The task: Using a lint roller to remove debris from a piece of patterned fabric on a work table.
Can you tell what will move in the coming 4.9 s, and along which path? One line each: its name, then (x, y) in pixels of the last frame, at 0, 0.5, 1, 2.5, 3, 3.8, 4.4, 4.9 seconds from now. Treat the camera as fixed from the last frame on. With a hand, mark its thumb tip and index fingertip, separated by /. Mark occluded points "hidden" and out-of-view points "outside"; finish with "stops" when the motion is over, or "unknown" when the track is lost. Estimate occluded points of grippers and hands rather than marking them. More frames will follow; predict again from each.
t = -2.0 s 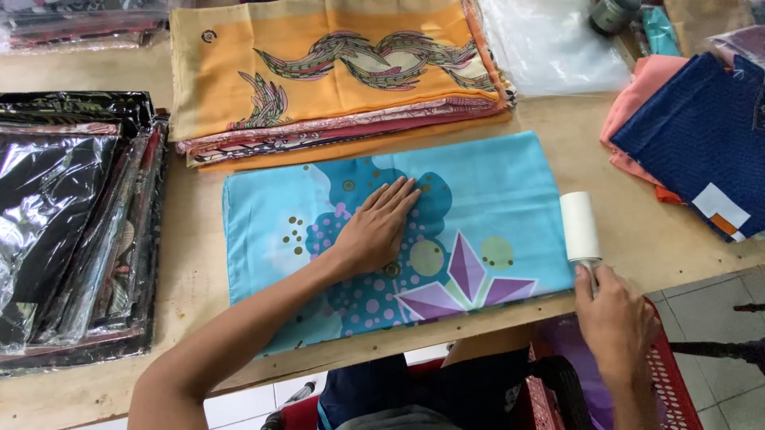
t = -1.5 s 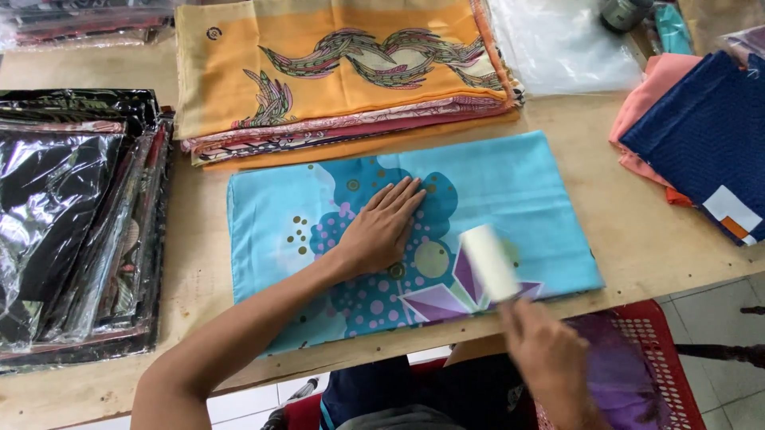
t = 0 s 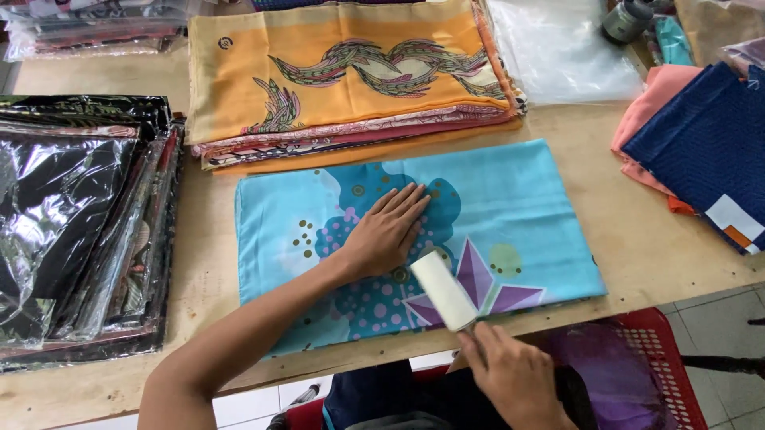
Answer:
white lint roller: (452, 303) (584, 258) (503, 272) (489, 259) (540, 220) (514, 196) (577, 182) (467, 197)
left hand: (422, 229)/(431, 196) (424, 228)/(432, 196) (418, 229)/(431, 197) (418, 228)/(430, 198) (414, 217)/(420, 185) (399, 205)/(398, 174) (403, 205)/(398, 169) (395, 204)/(396, 173)
right hand: (461, 341)/(481, 343) (582, 285)/(593, 311) (511, 306)/(528, 324) (495, 295)/(512, 299) (543, 250)/(555, 265) (519, 224)/(533, 237) (576, 209)/(590, 223) (472, 227)/(486, 242)

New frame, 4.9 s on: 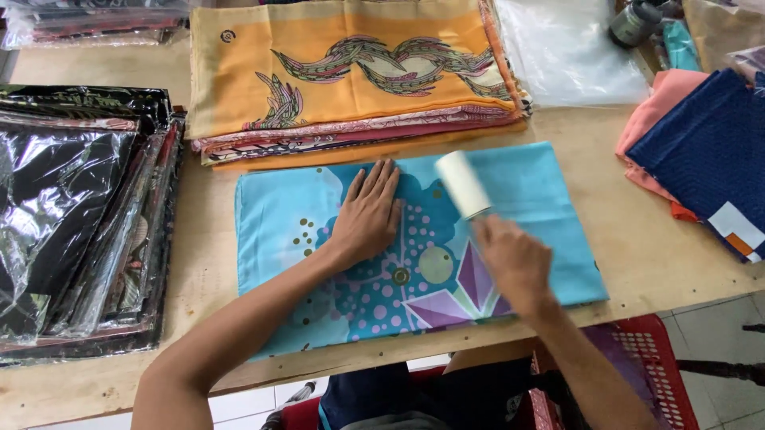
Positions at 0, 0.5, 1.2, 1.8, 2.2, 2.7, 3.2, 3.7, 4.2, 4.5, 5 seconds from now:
white lint roller: (470, 197) (508, 182) (574, 175) (389, 204) (556, 177) (331, 204) (508, 173) (351, 190) (426, 170) (560, 173) (308, 214)
left hand: (397, 203)/(398, 171) (399, 203)/(399, 171) (398, 203)/(396, 170) (337, 208)/(327, 174) (339, 210)/(330, 174) (263, 177)/(281, 162) (300, 186)/(299, 171) (250, 177)/(270, 158) (275, 181)/(283, 167) (283, 181)/(287, 169) (230, 176)/(264, 154)
right hand: (474, 227)/(488, 242) (513, 209)/(523, 227) (571, 199)/(582, 217) (391, 233)/(407, 238) (552, 203)/(563, 221) (334, 238)/(352, 242) (505, 200)/(511, 219) (355, 221)/(372, 232) (430, 196)/(437, 215) (553, 194)/(566, 212) (315, 247)/(333, 255)

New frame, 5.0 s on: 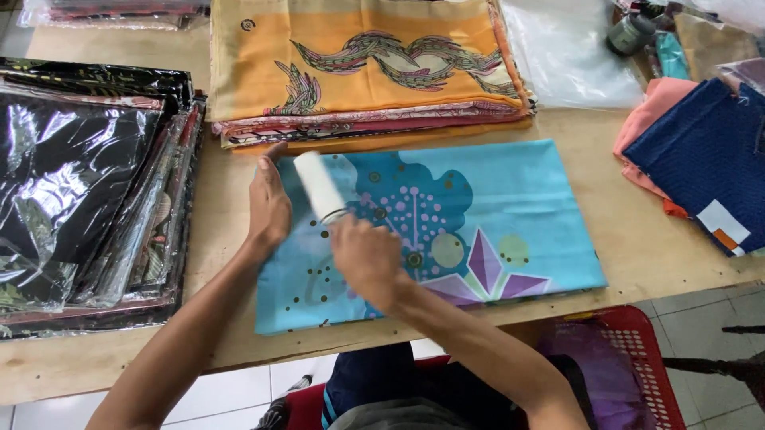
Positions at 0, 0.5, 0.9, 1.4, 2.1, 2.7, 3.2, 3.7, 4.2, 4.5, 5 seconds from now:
white lint roller: (325, 199) (484, 166) (548, 164) (343, 233) (594, 201) (405, 264) (568, 224) (438, 289) (589, 245) (511, 250) (551, 248)
left hand: (257, 157)/(285, 139) (289, 162)/(305, 155) (289, 159)/(304, 150) (289, 164)/(303, 155) (360, 233)/(361, 185) (382, 241)/(374, 186) (390, 270)/(394, 206) (398, 283)/(399, 214) (398, 284)/(405, 218) (398, 285)/(403, 218) (398, 290)/(402, 217)
right hand: (332, 231)/(347, 240) (481, 193)/(486, 214) (540, 194)/(549, 211) (345, 267)/(365, 273) (590, 223)/(599, 248) (416, 297)/(431, 300) (564, 249)/(573, 270) (449, 323)/(468, 331) (590, 271)/(597, 300) (515, 288)/(529, 301) (552, 273)/(562, 285)

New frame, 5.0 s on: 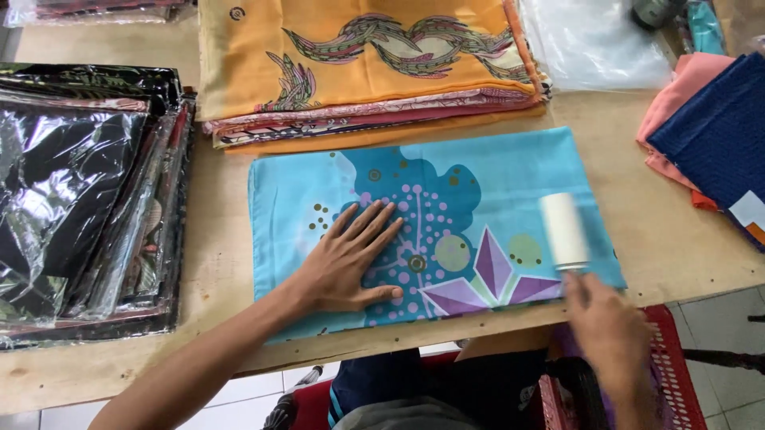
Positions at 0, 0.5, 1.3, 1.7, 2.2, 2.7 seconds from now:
white lint roller: (567, 246) (468, 262) (450, 234) (432, 245) (416, 243) (462, 224)
left hand: (401, 296)/(404, 218) (403, 295)/(405, 218) (388, 267)/(380, 210) (349, 283)/(339, 230) (338, 269)/(323, 232) (339, 289)/(312, 237)
right hand: (567, 274)/(578, 285) (484, 299)/(500, 305) (458, 274)/(472, 285) (440, 287)/(455, 292) (424, 282)/(439, 293) (468, 263)/(477, 280)

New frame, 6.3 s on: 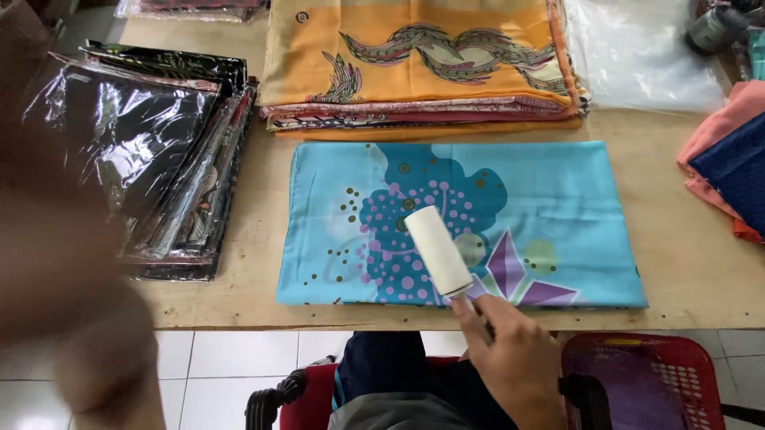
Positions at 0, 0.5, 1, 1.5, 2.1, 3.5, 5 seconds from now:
white lint roller: (445, 265) (446, 254) (582, 240) (544, 242) (474, 258) (584, 189) (690, 192)
left hand: (203, 19)/(285, 2) (393, 255)/(394, 206) (393, 257)/(390, 205) (383, 256)/(376, 206) (436, 253)/(437, 197) (398, 198)/(388, 154) (569, 169)/(595, 160)
right hand: (458, 309)/(475, 319) (451, 289)/(466, 305) (573, 269)/(576, 302) (541, 273)/(551, 293) (482, 298)/(503, 316) (583, 220)/(588, 244) (601, 260)/(625, 251)

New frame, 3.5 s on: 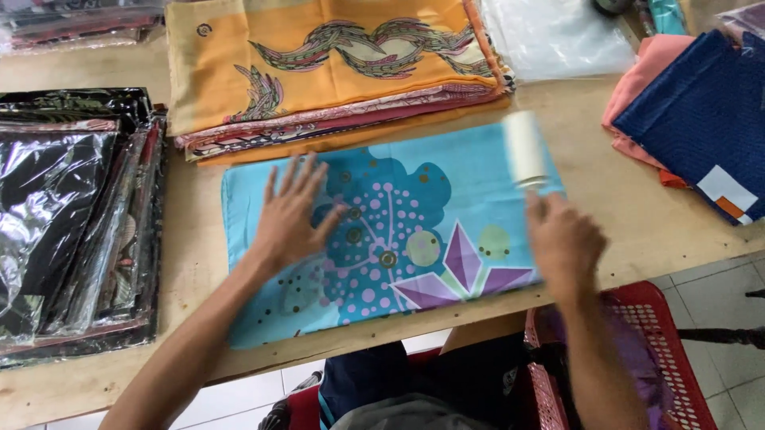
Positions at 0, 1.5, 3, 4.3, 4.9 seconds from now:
white lint roller: (527, 165) (621, 150) stops
turquoise floral fabric: (398, 229) (398, 229) (481, 120) (378, 232) (380, 230)
left hand: (348, 208)/(329, 162) (511, 145)/(534, 132) outside/(307, 20) (224, 191)/(221, 175) (470, 148)/(467, 119)
right hand: (531, 195)/(540, 217) (554, 231)/(575, 217) (551, 297)/(538, 261) (524, 212)/(558, 190) (548, 203)/(561, 207)

